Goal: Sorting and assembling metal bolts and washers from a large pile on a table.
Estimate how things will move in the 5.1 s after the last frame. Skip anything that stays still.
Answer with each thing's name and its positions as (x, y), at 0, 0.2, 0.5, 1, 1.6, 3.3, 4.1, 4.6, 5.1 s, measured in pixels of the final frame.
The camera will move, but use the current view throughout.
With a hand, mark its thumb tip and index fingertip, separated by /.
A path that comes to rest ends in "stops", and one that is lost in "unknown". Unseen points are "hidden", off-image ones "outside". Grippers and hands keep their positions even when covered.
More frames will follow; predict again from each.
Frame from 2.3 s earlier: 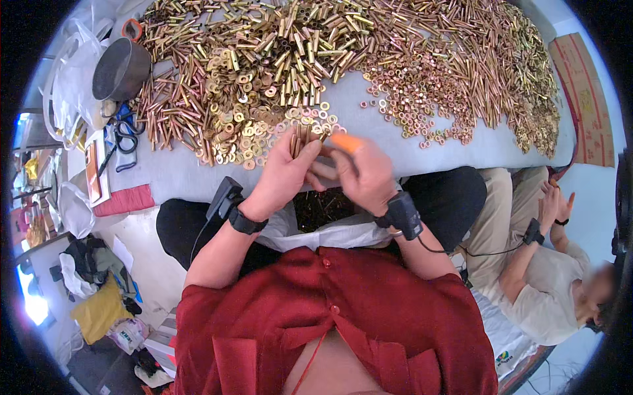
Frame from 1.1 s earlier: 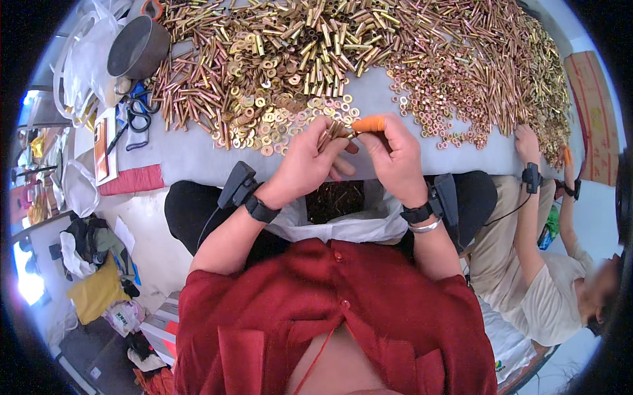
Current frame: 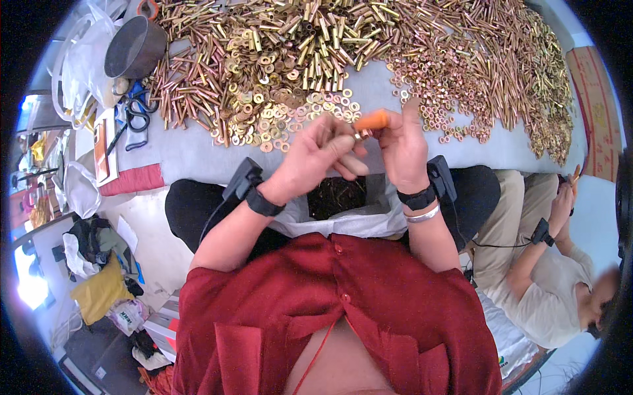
bunch of brass bolts: (341, 136) (320, 122) (317, 118) (348, 152) (307, 115) hidden (327, 123) (336, 130) (336, 130)
left hand: (348, 136)/(350, 130) (341, 129)/(345, 124) (334, 121)/(338, 117) (357, 161)/(361, 157) (325, 113)/(327, 117) (358, 122)/(366, 127) (341, 125)/(342, 124) (346, 133)/(346, 130) (344, 131)/(343, 129)
right hand: (411, 99)/(359, 121) (419, 101)/(369, 110) (416, 114)/(372, 113) (362, 81)/(366, 80) (359, 105)/(353, 95) (366, 144)/(367, 125) (392, 112)/(393, 102) (365, 126)/(361, 116) (363, 124)/(360, 115)

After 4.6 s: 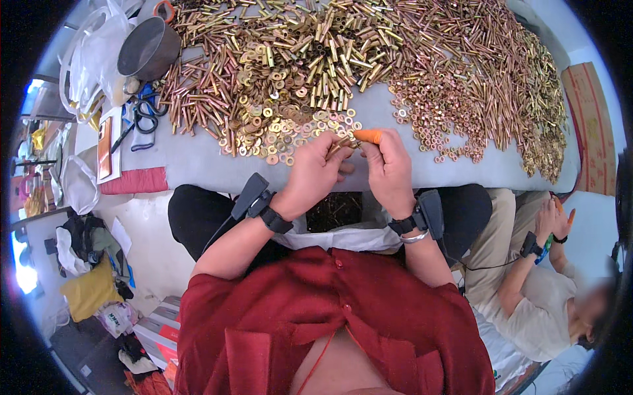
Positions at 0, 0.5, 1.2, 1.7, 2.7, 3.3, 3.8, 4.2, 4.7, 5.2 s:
bunch of brass bolts: (338, 147) (338, 147) (331, 137) (323, 135) (321, 138) (330, 146) (328, 146) (325, 142) (325, 143) (331, 146)
left hand: (347, 151)/(347, 148) (346, 149)/(344, 146) (346, 142)/(350, 139) (340, 136)/(346, 135) (338, 138)/(341, 140) (348, 149)/(352, 151) (343, 148)/(343, 147) stops
right hand: (366, 145)/(363, 135) (364, 142)/(362, 134) (372, 128)/(353, 126) (403, 125)/(358, 136) (366, 133)/(361, 122) (376, 145)/(377, 132) (362, 142)/(365, 140) (364, 148)/(368, 136) (378, 126)/(373, 117) (361, 141)/(359, 134)

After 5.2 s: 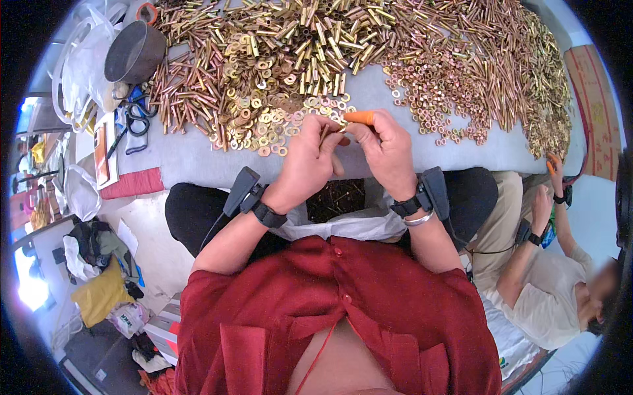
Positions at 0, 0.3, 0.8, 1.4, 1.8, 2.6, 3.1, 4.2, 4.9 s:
bunch of brass bolts: (325, 132) (322, 131) (324, 132) (320, 128) (344, 143) (325, 122) (335, 135) (328, 129) (325, 124)
brass sleeve tube: hidden hidden hidden hidden hidden (366, 107) (362, 129) (346, 136) (343, 128)
left hand: (336, 135)/(333, 132) (340, 132)/(338, 129) (340, 132)/(343, 133) (333, 125)/(338, 129) (348, 140)/(356, 142) (335, 127)/(347, 122) (347, 142)/(351, 144) (340, 136)/(345, 140) (334, 131)/(338, 130)
right hand: (356, 127)/(353, 118) (365, 114)/(350, 115) (360, 124)/(349, 120) (408, 112)/(354, 123) (369, 100)/(365, 94) (366, 113)/(367, 102) (363, 137)/(369, 119) (358, 135)/(359, 131) (396, 110)/(393, 98)

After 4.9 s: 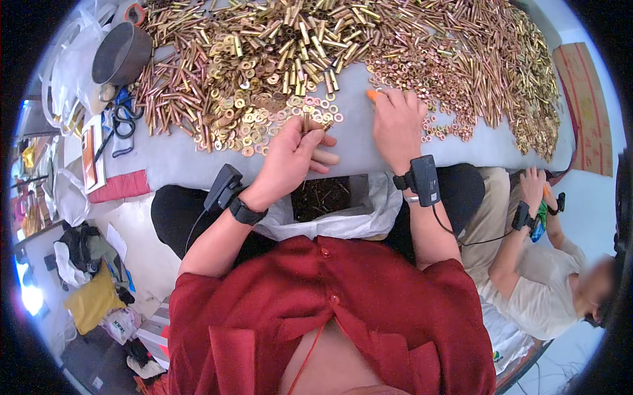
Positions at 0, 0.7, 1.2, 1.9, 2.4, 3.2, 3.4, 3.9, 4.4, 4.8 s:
bunch of brass bolts: (308, 123) (317, 131) (314, 128) (307, 125) (305, 123) (311, 117) (309, 118) (315, 146) (318, 126) (316, 132)
brass sleeve tube: (333, 81) (333, 81) (333, 81) (333, 81) (333, 81) (333, 77) (343, 88) (325, 143) (322, 122) (320, 129)
left hand: (317, 130)/(320, 130) (321, 138)/(321, 135) (320, 137)/(322, 133) (320, 132)/(323, 129) (319, 131)/(322, 128) (311, 125)/(318, 123) (307, 123)/(310, 120) (323, 150)/(324, 144) (315, 134)/(319, 131) (314, 135)/(318, 131)
right hand: (379, 109)/(375, 97) (342, 130)/(337, 118) (339, 129)/(338, 121) (357, 121)/(329, 126) (371, 115)/(337, 123) (341, 84)/(342, 68) (351, 95)/(344, 80) (351, 144)/(341, 130) (341, 100)/(349, 92) (332, 128)/(334, 123)

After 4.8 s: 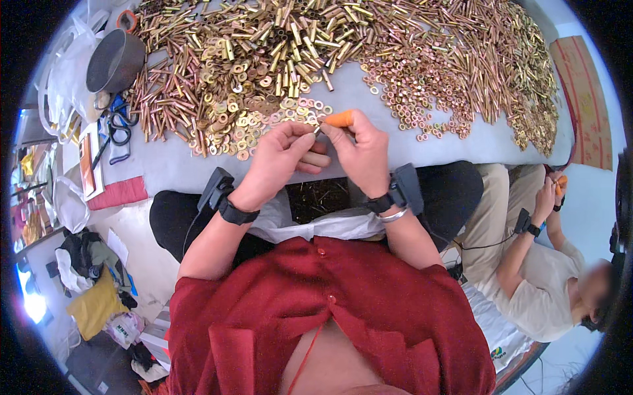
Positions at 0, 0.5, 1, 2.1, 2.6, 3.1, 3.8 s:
right hand: (329, 128)/(330, 123) (335, 136)/(336, 128) (366, 84)/(372, 78) (328, 135)/(331, 126) (325, 134)/(331, 127) (330, 130)/(328, 120) (337, 127)/(331, 125)

